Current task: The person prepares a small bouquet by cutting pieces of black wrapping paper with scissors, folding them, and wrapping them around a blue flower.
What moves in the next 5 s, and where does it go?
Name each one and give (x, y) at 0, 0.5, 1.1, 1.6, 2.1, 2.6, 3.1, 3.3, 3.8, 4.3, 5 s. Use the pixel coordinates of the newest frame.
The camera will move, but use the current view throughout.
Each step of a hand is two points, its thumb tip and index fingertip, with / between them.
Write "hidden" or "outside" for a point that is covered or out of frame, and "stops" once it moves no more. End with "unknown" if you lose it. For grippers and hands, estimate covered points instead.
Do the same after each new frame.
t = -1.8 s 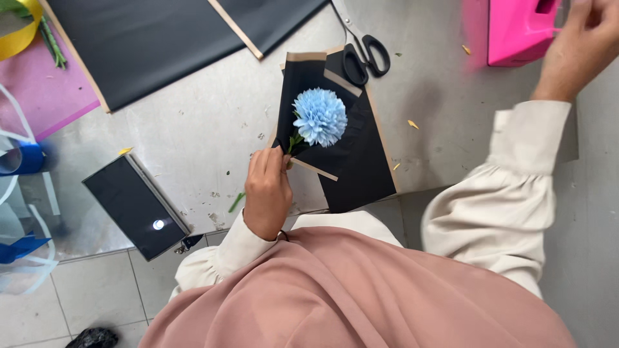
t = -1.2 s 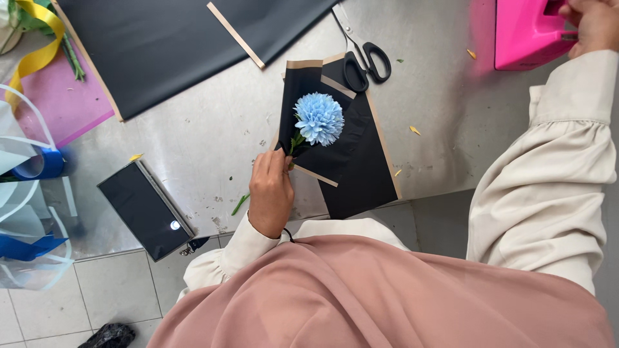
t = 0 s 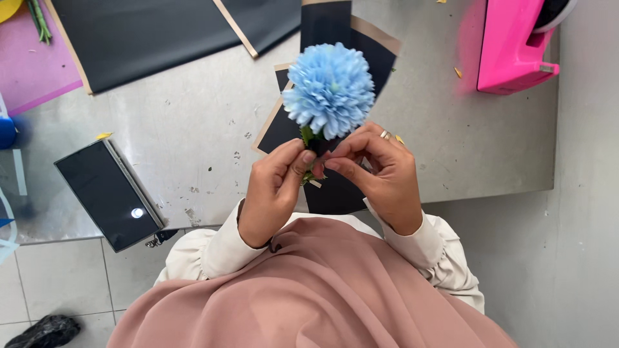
blue flower in black wrapping: (328, 92) (377, 115) (400, 136) (415, 170) (426, 160) (424, 124) (430, 125) (432, 131) (414, 122) (342, 174) (401, 121)
left hand: (312, 149)/(321, 168) (317, 169)/(329, 165) (320, 167)/(331, 143) (332, 175)/(326, 165) (339, 180)/(340, 178) (340, 173)/(339, 157) (333, 168)/(356, 176) (336, 169)/(349, 192) (349, 183)/(346, 159) (311, 204)/(305, 219) (317, 176)/(338, 171)
right hand: (323, 162)/(331, 156) (338, 160)/(349, 155) (342, 163)/(357, 154) (359, 151)/(362, 121) (350, 151)/(356, 126) (340, 162)/(348, 147) (351, 172)/(361, 170) (360, 177)/(364, 160) (350, 166)/(360, 176) (341, 188)/(352, 188) (330, 179)/(322, 169)

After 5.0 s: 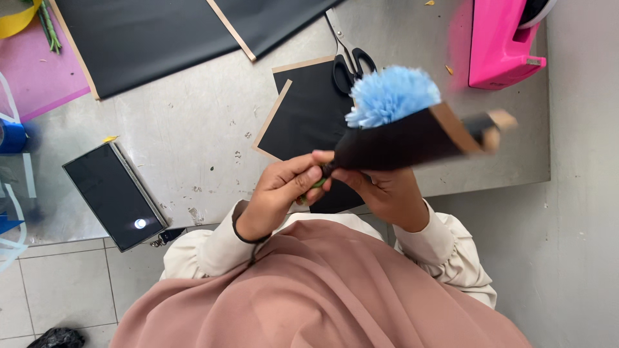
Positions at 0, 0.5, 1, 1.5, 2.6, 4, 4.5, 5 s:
blue flower in black wrapping: (395, 111) (339, 123) (349, 152) (222, 99) (256, 105) (301, 123) (297, 134) (308, 131)
black gold-edged paper piece: (301, 126) (301, 126) (301, 126) (304, 125) (311, 123) (343, 99) (362, 108) (369, 110)
left hand: (317, 167)/(337, 162) (320, 169)/(324, 154) (307, 175)/(308, 174) (231, 150)/(238, 163) (260, 147)/(272, 154) (296, 171)/(297, 162) (299, 174)/(291, 172) (303, 166)/(273, 133)
right hand: (330, 169)/(322, 160) (335, 155)/(347, 170) (390, 132)/(397, 107) (324, 127)/(342, 103) (336, 134)/(357, 117) (314, 150)/(330, 130) (322, 152)/(332, 140) (329, 147)/(334, 139)

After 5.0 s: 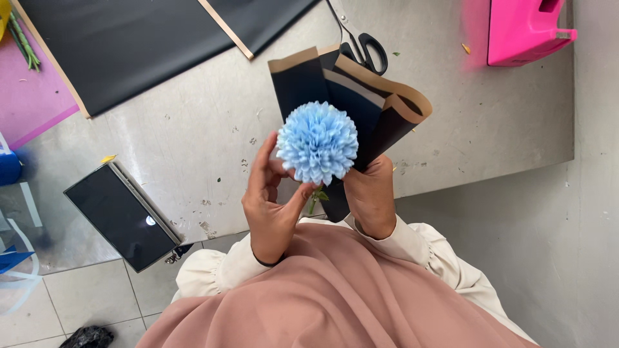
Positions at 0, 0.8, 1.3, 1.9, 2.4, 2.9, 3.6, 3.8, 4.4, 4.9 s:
blue flower in black wrapping: (316, 141) (340, 132) (311, 110) (343, 121) (314, 122) (321, 119) (325, 109) (331, 108) (319, 123) (310, 113)
black gold-edged paper piece: (382, 114) (395, 118) (353, 68) (385, 72) (360, 74) (368, 76) (380, 87) (379, 76) (372, 95) (368, 73)
left hand: (314, 180)/(279, 147) (320, 172)/(319, 162) (303, 154)/(303, 153) (313, 169)/(319, 155) (309, 162)/(306, 152) (307, 160)/(300, 140) (312, 153)/(308, 149) (316, 161)/(313, 161) (314, 163)/(306, 147) (302, 157)/(301, 149)
right hand: (338, 152)/(343, 143) (386, 112)/(395, 104) (320, 165)/(314, 156) (330, 163)/(329, 159) (326, 163)/(324, 162) (329, 151)/(330, 136) (325, 144)/(327, 133) (324, 146)/(328, 135) (324, 154)/(327, 142) (319, 151)/(315, 144)

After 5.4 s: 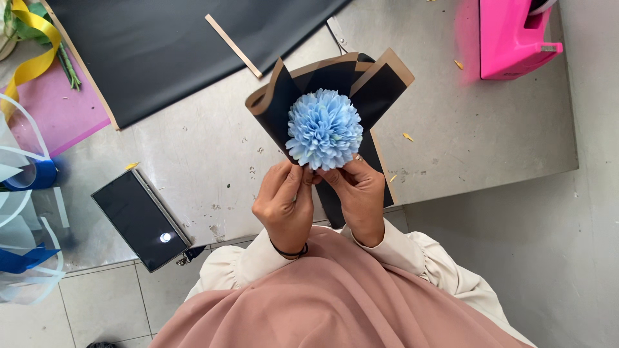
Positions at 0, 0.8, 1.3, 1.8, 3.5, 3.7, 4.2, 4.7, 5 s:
blue flower in black wrapping: (324, 129) (337, 124) (341, 119) (325, 131) (230, 118) (238, 122) (261, 124) (324, 99) (361, 100)
black gold-edged paper piece: (374, 97) (384, 92) (384, 121) (363, 133) (265, 119) (272, 124) (308, 113) (374, 120) (425, 113)
left hand: (307, 165)/(308, 159) (317, 172)/(317, 153) (299, 162)/(304, 145) (281, 164)/(286, 149) (207, 179)/(213, 160) (221, 176)/(228, 163) (252, 163)/(256, 150) (315, 170)/(325, 160) (323, 176)/(329, 156)
right hand: (320, 166)/(318, 160) (324, 162)/(332, 163) (323, 172)/(318, 164) (397, 117)/(396, 137) (553, 7)/(542, 9) (552, 50)/(555, 47) (465, 100)/(466, 105) (330, 171)/(339, 167) (341, 161)/(346, 164)

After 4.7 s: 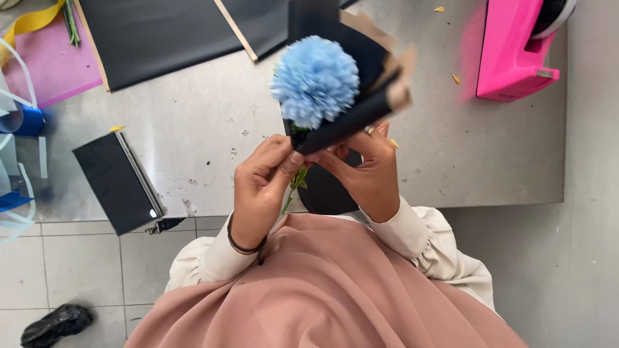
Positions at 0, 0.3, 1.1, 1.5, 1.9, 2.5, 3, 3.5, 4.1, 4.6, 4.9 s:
blue flower in black wrapping: (315, 83) (346, 91) (402, 117) (367, 114) (355, 140) (330, 88) (363, 114) (353, 89) (375, 136) (417, 107) (406, 112)
black gold-edged paper piece: (363, 111) (415, 111) (452, 163) (431, 159) (409, 171) (364, 81) (399, 116) (438, 71) (417, 180) (433, 117) (405, 115)
left hand: (297, 153)/(309, 145) (302, 159)/(311, 140) (314, 155)/(318, 131) (278, 163)/(263, 100) (270, 177)/(253, 93) (273, 164)/(288, 166) (292, 178)/(290, 211) (296, 162)/(308, 158) (310, 171)/(314, 193) (347, 169)/(352, 185) (353, 171)/(362, 188)
right hand: (312, 156)/(322, 154) (327, 151)/(331, 155) (330, 153)/(348, 139) (320, 141)/(330, 139) (321, 153)/(310, 138) (325, 165)/(333, 160) (324, 175)/(330, 150) (320, 161)/(326, 142) (337, 178)/(332, 142) (367, 175)/(373, 164) (372, 175)/(376, 169)

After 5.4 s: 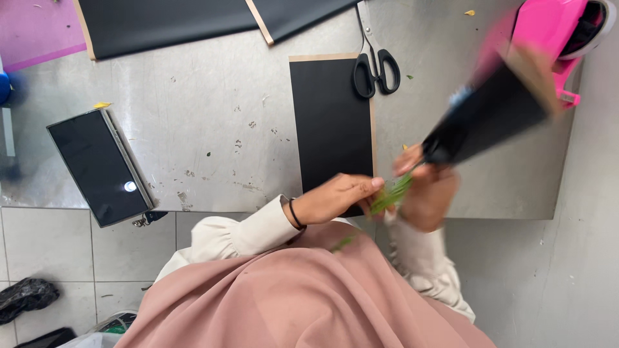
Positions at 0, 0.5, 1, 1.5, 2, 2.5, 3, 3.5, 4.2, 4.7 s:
blue flower in black wrapping: (479, 114) (487, 44) (482, 60) stops
black gold-edged paper piece: (488, 114) (499, 36) (493, 46) stops
black gold-edged paper piece: (334, 130) (334, 133) (353, 153) (351, 158) (292, 122) (293, 121) (298, 124) (298, 120) stops
black-handled scissors: (372, 59) (372, 59) (372, 59) (372, 59) (376, 64) (351, 166) (343, 152) (379, 218) (377, 218) (360, 181)
left hand: (381, 187)/(386, 204) (321, 201)/(341, 193) (327, 174)/(333, 168) (326, 164)/(308, 142) (267, 136)/(253, 116) (268, 137)/(245, 114) (311, 118)/(295, 88) (322, 112)/(316, 85) stops
right hand: (422, 163)/(412, 167) (425, 110)/(453, 89) (363, 182)/(370, 147) (347, 172)/(384, 124) (370, 83)/(381, 60) (354, 181)/(356, 155) (348, 184)/(343, 162) (386, 237)/(378, 225) (383, 236)/(376, 226) (363, 203)/(361, 191)

